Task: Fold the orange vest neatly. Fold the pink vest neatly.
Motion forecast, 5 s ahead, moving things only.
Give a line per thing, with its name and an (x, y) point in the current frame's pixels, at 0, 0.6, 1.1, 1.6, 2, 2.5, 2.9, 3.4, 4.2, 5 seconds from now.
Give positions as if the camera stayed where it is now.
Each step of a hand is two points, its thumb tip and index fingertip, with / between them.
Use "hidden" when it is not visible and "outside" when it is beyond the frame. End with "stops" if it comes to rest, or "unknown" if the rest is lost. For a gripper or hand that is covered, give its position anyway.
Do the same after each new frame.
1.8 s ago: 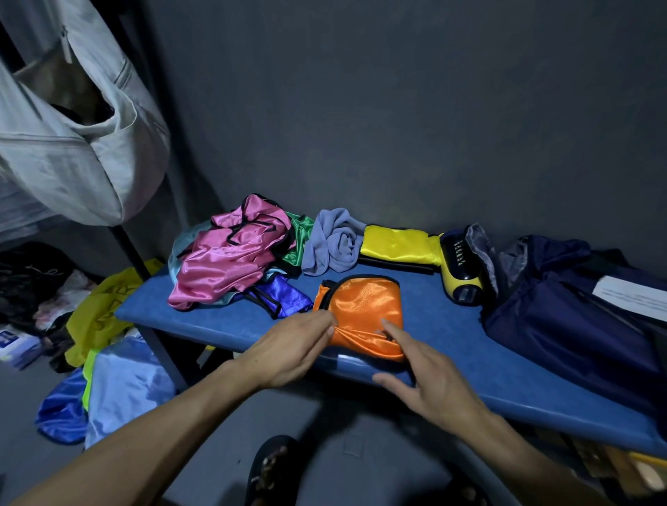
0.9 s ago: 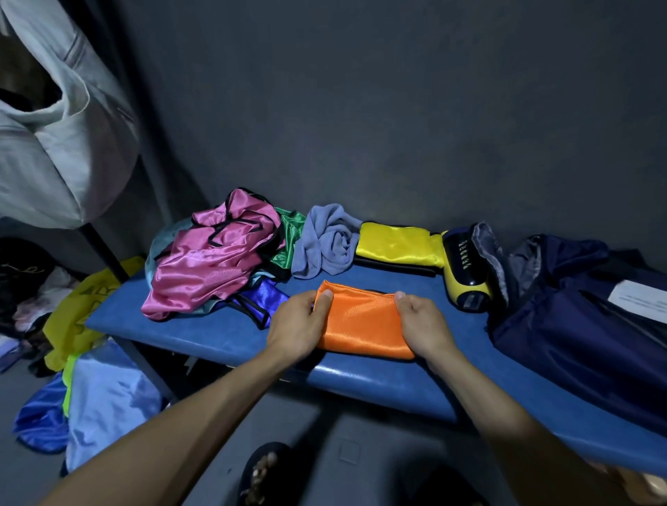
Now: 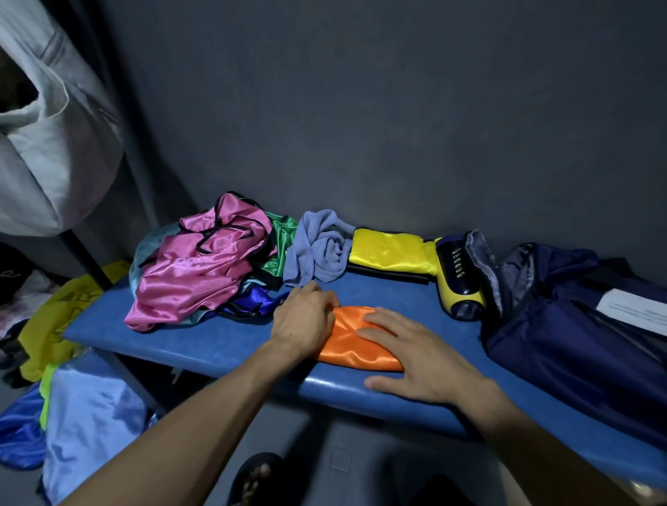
orange satin vest with black trim: (356, 338) (356, 326) (397, 241) stops
pink satin vest with black trim: (200, 264) (200, 264) (200, 264) (200, 264) (200, 264) (200, 264) (191, 254) (194, 195) (287, 197) (402, 180)
left hand: (329, 306)/(338, 301) (329, 346)/(334, 314) (365, 239)/(357, 252) (367, 233)/(356, 219) (391, 256)/(397, 238) (375, 269)/(385, 248) (271, 240)/(253, 229) (189, 46)/(183, 70) outside outside
right hand: (365, 377)/(357, 331) (388, 332)/(379, 320) (436, 239)/(438, 241) (434, 254)/(422, 244) (393, 248)/(393, 231) (380, 263)/(382, 237) (369, 238)/(379, 212) (230, 176)/(246, 152) (355, 124)/(343, 151) outside

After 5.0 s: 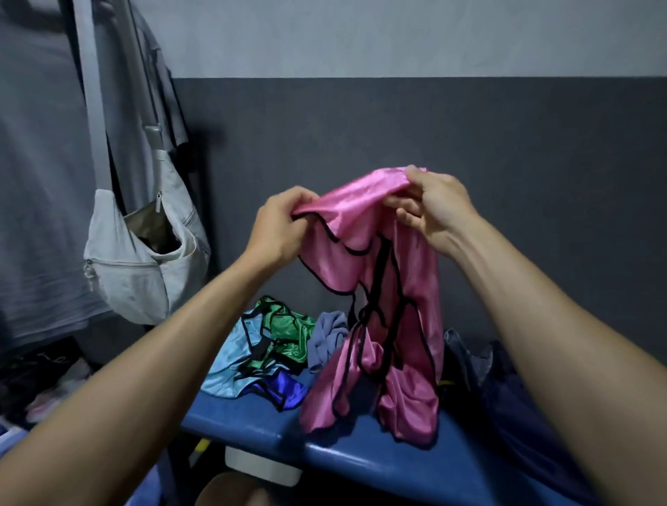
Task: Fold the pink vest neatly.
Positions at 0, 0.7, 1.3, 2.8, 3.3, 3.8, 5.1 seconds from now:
pink satin vest with black trim: (377, 297) (363, 359) (367, 370) (379, 338) (348, 355) (357, 349) (328, 357)
left hand: (309, 221)/(322, 212) (348, 227)/(351, 218) (350, 261)/(347, 259) (315, 246)/(321, 236) (374, 186)/(372, 173) (341, 191)/(342, 195) (345, 210)/(369, 197)
right hand: (406, 170)/(397, 176) (421, 231)/(394, 224) (423, 238)/(421, 246) (434, 201)/(419, 191) (364, 216)/(376, 203) (393, 228)/(399, 250) (365, 275)/(357, 252)

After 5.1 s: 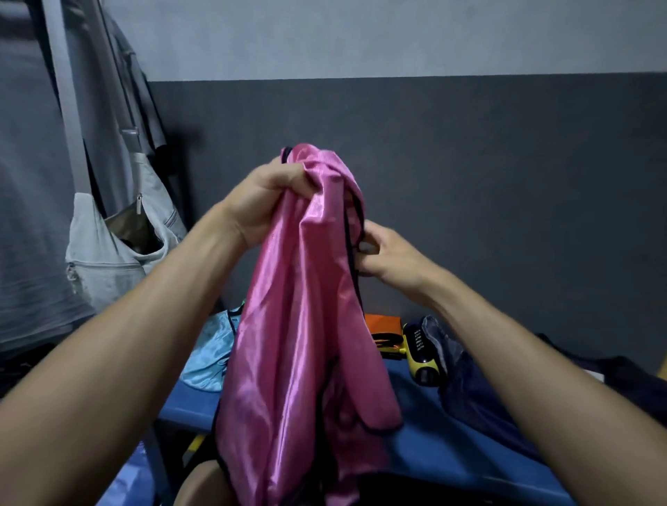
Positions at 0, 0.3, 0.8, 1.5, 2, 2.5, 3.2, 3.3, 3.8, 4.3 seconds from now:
pink satin vest with black trim: (304, 339) (315, 340) (346, 334) (312, 334) (326, 341) (337, 350) (369, 365) (365, 364) (363, 358) (369, 352)
left hand: (311, 202)/(332, 189) (309, 177)/(339, 197) (330, 131)/(333, 163) (344, 155)/(337, 183) (334, 178)/(310, 211) (305, 190)/(304, 203) (297, 181)/(300, 202) (301, 182)/(308, 195) (345, 182)/(348, 183) (363, 208)/(350, 198)
right hand: (337, 263)/(329, 242) (360, 213)/(349, 212) (373, 231)/(367, 236) (312, 284)/(307, 279) (390, 299)/(395, 289) (469, 290)/(466, 296) (476, 217)/(472, 236) (463, 225)/(449, 233) (434, 220)/(411, 223) (419, 185)/(407, 176)

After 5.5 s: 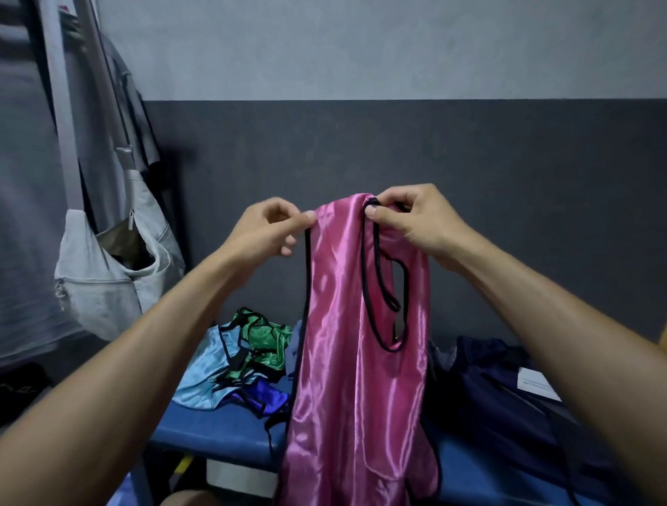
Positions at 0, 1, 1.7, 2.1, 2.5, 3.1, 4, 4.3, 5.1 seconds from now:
pink satin vest with black trim: (360, 365) (348, 387) (346, 377) (360, 378) (370, 395) (328, 398) (362, 404) (356, 394) (360, 382)
left hand: (320, 218)/(304, 223) (276, 221)/(261, 227) (266, 214)/(250, 220) (279, 226)/(267, 228) (279, 248)/(264, 240) (279, 223)/(273, 216) (379, 272)/(355, 282) (365, 253)/(360, 260) (371, 239)/(358, 251)
right hand: (367, 211)/(368, 216) (459, 288)/(449, 278) (473, 307)/(465, 298) (474, 229)/(477, 243) (449, 247)/(453, 240) (437, 303)/(459, 314) (371, 259)/(375, 260) (402, 307)/(376, 266) (402, 241)/(382, 246)

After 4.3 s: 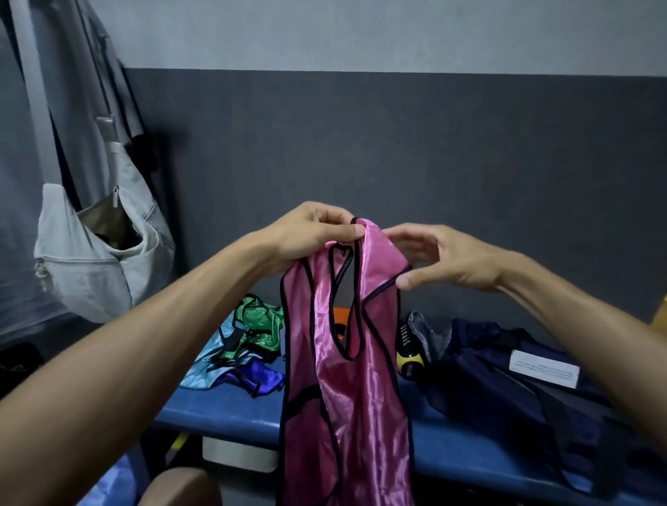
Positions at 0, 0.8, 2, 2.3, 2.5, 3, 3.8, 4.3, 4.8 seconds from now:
pink satin vest with black trim: (351, 376) (355, 363) (356, 372) (371, 375) (368, 374) (367, 366) (360, 365) (354, 367) (342, 367)
left hand: (363, 233)/(358, 240) (370, 218)/(356, 231) (277, 210)/(283, 201) (264, 211)/(272, 213) (260, 213)/(269, 205) (253, 216)/(252, 219) (270, 203)/(256, 218) (282, 208)/(269, 219) (341, 226)/(342, 230)
right hand: (400, 288)/(374, 246) (402, 220)/(381, 225) (479, 210)/(467, 225) (483, 215)/(484, 233) (459, 215)/(469, 228) (461, 203)/(464, 212) (467, 200)/(470, 213) (447, 211)/(450, 222) (350, 210)/(354, 220)

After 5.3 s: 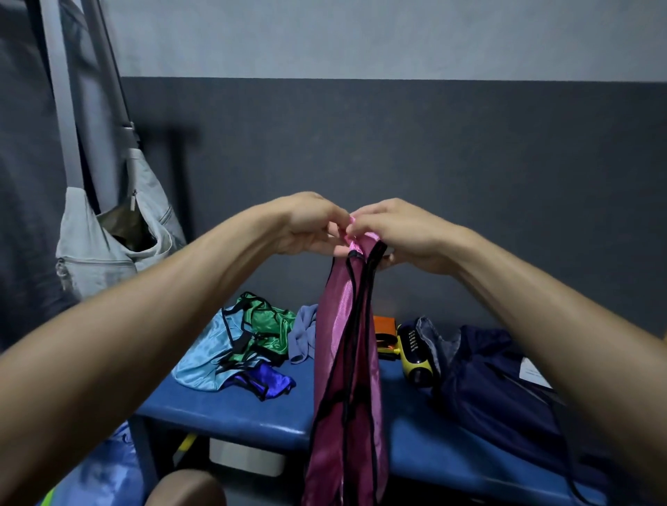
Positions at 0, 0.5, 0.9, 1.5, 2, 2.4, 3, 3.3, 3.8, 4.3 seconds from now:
pink satin vest with black trim: (348, 370) (348, 373) (348, 369) (357, 351) (322, 350) (368, 340) (398, 339) (393, 340) (376, 348) (368, 345)
left hand: (349, 230)/(358, 234) (353, 230)/(362, 219) (350, 232)/(356, 221) (374, 197)/(366, 206) (345, 193)/(339, 202) (320, 181)/(307, 182) (382, 282)/(390, 270) (371, 298)/(338, 303) (349, 299)/(317, 291) (331, 282)/(304, 279)
right hand: (355, 236)/(341, 244) (354, 223)/(353, 204) (374, 232)/(347, 205) (383, 211)/(379, 180) (372, 217)/(356, 216) (373, 194)/(366, 186) (399, 188)/(390, 182) (409, 195)/(402, 191) (418, 200)/(414, 200) (420, 201)/(418, 201)

